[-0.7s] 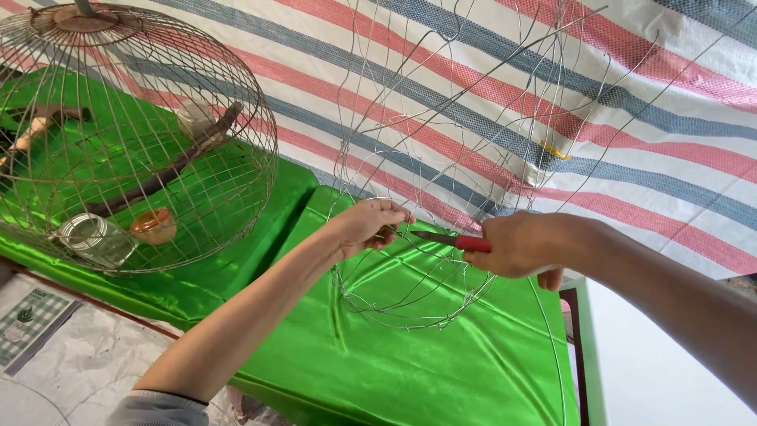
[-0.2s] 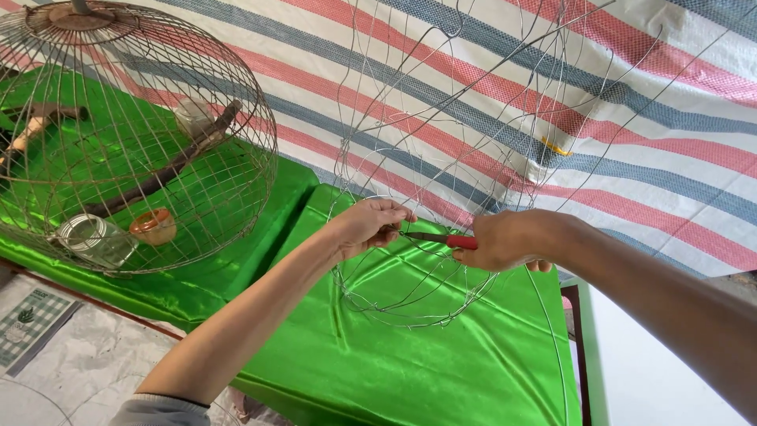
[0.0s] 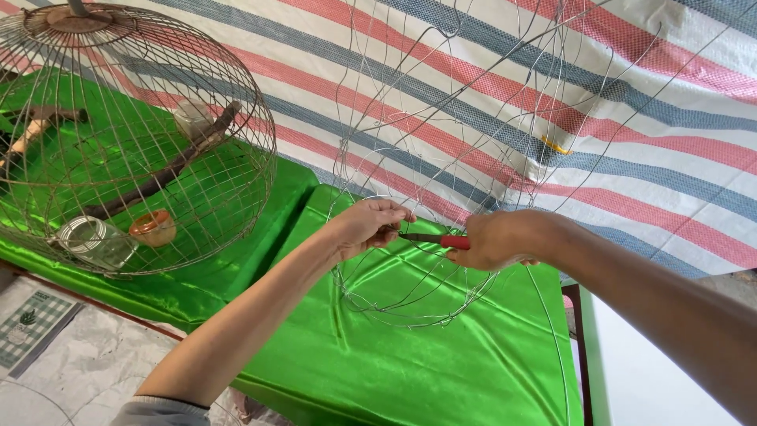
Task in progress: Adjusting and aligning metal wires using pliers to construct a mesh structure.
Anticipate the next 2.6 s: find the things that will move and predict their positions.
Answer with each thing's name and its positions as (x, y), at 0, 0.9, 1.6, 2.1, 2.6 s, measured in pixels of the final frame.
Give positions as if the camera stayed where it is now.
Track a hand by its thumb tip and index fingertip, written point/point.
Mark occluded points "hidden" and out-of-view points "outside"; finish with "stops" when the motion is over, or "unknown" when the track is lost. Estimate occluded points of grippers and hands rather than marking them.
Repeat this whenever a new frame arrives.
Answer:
right hand: (454, 253)/(478, 244) (449, 263)/(477, 253) (445, 273)/(469, 254) (444, 273)/(467, 256) (447, 266)/(467, 252)

